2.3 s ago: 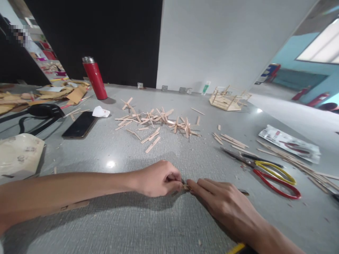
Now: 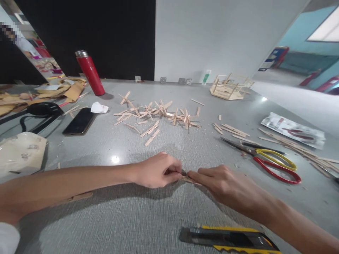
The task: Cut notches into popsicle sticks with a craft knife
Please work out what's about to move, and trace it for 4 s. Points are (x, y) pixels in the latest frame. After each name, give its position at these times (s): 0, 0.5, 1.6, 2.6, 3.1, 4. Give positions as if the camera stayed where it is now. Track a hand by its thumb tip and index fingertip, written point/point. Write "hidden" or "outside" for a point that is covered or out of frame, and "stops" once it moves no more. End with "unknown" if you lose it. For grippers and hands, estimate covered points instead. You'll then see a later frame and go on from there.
wooden popsicle stick: (188, 179) (186, 179) (186, 176) (186, 176) (185, 176) (219, 189)
slim dark craft knife: (204, 177) (215, 171) (215, 179) (213, 174) (211, 173) (249, 178)
left hand: (182, 179)/(175, 183) (178, 178)/(173, 181) (183, 176)/(174, 180) (183, 174)/(174, 179) (183, 173)/(175, 178) (198, 193)/(204, 194)
right hand: (200, 179)/(190, 182) (207, 175)/(201, 188) (206, 183)/(189, 181) (199, 179)/(195, 186) (194, 178)/(193, 184) (226, 180)/(226, 192)

